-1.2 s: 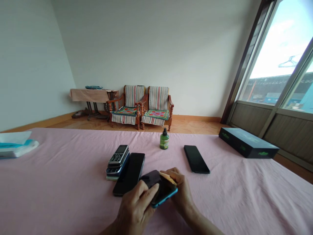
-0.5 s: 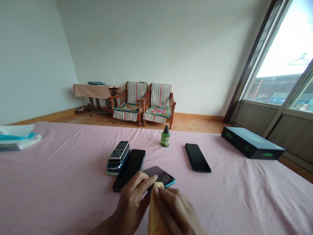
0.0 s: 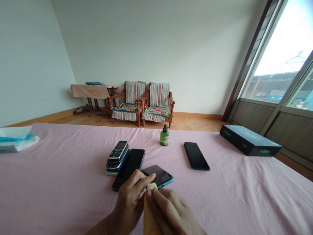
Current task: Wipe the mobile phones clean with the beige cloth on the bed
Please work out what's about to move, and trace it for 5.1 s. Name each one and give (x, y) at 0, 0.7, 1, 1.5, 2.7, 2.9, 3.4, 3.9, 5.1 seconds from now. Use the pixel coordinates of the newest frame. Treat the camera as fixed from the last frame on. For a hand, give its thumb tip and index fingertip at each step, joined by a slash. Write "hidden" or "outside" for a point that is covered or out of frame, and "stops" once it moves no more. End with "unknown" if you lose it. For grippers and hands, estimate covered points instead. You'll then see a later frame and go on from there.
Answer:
iridescent blue smartphone: (156, 176) (155, 177) (154, 176) (156, 174) (161, 180) (164, 185) (165, 189) (165, 190) hidden
beige cloth: (150, 209) (168, 199) (174, 195) (175, 181) (182, 175) (180, 176) (170, 191) (164, 169) (167, 169)
left hand: (152, 188)/(158, 175) (152, 186)/(158, 175) (152, 185)/(158, 174) (152, 178)/(147, 176) (161, 192)/(161, 196) (164, 202)/(160, 220) (155, 222)/(157, 218) (159, 215)/(164, 215) unknown
right hand: (159, 211)/(151, 195) (175, 201)/(167, 182) (178, 189)/(169, 174) (172, 177)/(166, 172) (181, 173)/(174, 167) (176, 175)/(171, 170) (176, 190)/(164, 185) (167, 169)/(162, 174) (170, 169)/(166, 174)

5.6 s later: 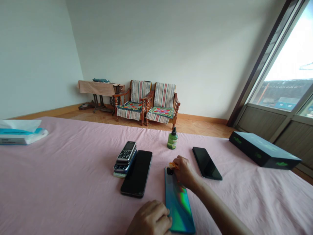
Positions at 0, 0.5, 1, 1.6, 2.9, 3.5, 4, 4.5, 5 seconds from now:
beige cloth: (173, 166) (168, 169) (172, 166) (171, 170) (171, 177) (168, 176) (181, 191) (179, 174) (186, 231)
right hand: (176, 168)/(173, 172) (174, 170)/(170, 171) (176, 170)/(169, 170) (175, 175)/(166, 173) (177, 179)/(169, 181) (171, 172)/(163, 175) (182, 184)/(175, 189) (181, 171)/(173, 174) (186, 224)/(177, 230)

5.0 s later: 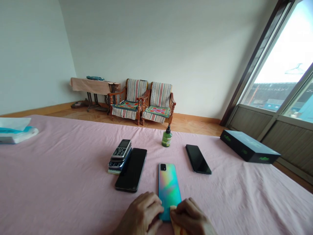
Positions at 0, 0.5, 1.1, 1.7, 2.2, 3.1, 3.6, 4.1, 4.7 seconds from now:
iridescent blue smartphone: (169, 190) (168, 194) (166, 188) (169, 189) (168, 199) (169, 187) (169, 189) (169, 189) (169, 193)
beige cloth: (176, 221) (166, 184) (167, 196) (179, 222) (162, 186) (170, 227) (182, 224) (181, 223) (173, 188)
left hand: (156, 221)/(166, 216) (156, 223)/(163, 217) (156, 223)/(162, 218) (156, 222)/(164, 217) (157, 223)/(163, 219) (150, 218)/(160, 204) (154, 221)/(164, 198) (157, 222)/(166, 200) (157, 222)/(165, 200)
right hand: (177, 214)/(168, 221) (172, 182)/(160, 181) (170, 190)/(159, 190) (183, 229)/(166, 216) (168, 185)/(156, 186) (176, 227)/(158, 226) (181, 216)/(171, 230) (185, 216)/(174, 226) (174, 186)/(165, 187)

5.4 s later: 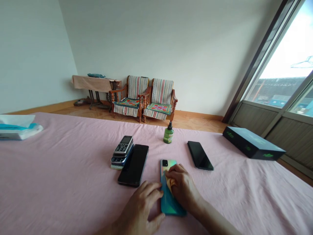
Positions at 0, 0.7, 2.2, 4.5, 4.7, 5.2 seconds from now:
beige cloth: (170, 183) (164, 184) (170, 167) (164, 167) (165, 174) (171, 168)
left hand: (158, 216)/(168, 198) (157, 214)/(162, 201) (166, 221)/(168, 196) (158, 197)/(165, 197) (164, 209)/(166, 197) (157, 213)/(168, 196)
right hand: (173, 180)/(162, 180) (169, 182)/(156, 182) (174, 169)/(164, 164) (168, 167)/(159, 168) (167, 171)/(161, 175) (174, 166)/(165, 165)

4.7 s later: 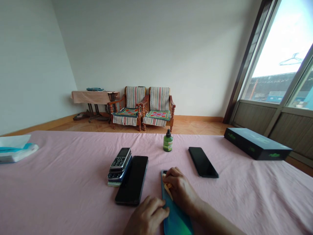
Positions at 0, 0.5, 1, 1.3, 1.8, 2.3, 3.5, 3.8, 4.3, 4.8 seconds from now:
beige cloth: (168, 187) (173, 179) (183, 210) (186, 218) (180, 180) outside (187, 209) (183, 221) (166, 179) (186, 223)
left hand: (169, 230)/(170, 215) outside/(172, 214) outside/(174, 217) (164, 234)/(175, 215) outside/(175, 214) outside/(175, 214) outside/(181, 217) outside/(180, 229) outside/(178, 230) outside
right hand: (169, 183)/(163, 189) (177, 177)/(167, 177) (188, 205)/(175, 205) (193, 212)/(179, 211) (185, 178)/(177, 179) (201, 233)/(189, 232) (178, 203)/(177, 207) (179, 213)/(174, 219) (170, 177)/(159, 176) (179, 221)/(172, 225)

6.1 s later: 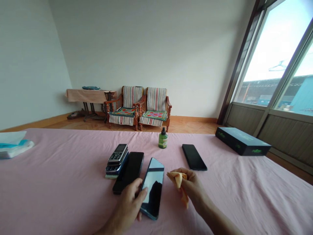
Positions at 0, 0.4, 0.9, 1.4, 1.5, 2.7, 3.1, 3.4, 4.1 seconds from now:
iridescent blue smartphone: (153, 187) (158, 185) (188, 156) (196, 155) stops
beige cloth: (180, 183) (194, 186) (206, 175) (216, 167) (214, 167) (203, 171) (196, 174) stops
black smartphone: (130, 171) (130, 171) (130, 171) (130, 171) (130, 171) (130, 171) (130, 171) (133, 170) (160, 184)
left hand: (152, 187)/(147, 191) (156, 184)/(150, 192) (185, 158)/(183, 158) (196, 156)/(193, 156) (194, 156)/(192, 155) (178, 178)/(177, 159) (134, 194)/(136, 175) (133, 185)/(132, 175) (159, 204)/(162, 192)
right hand: (172, 175)/(171, 177) (187, 178)/(185, 179) unknown

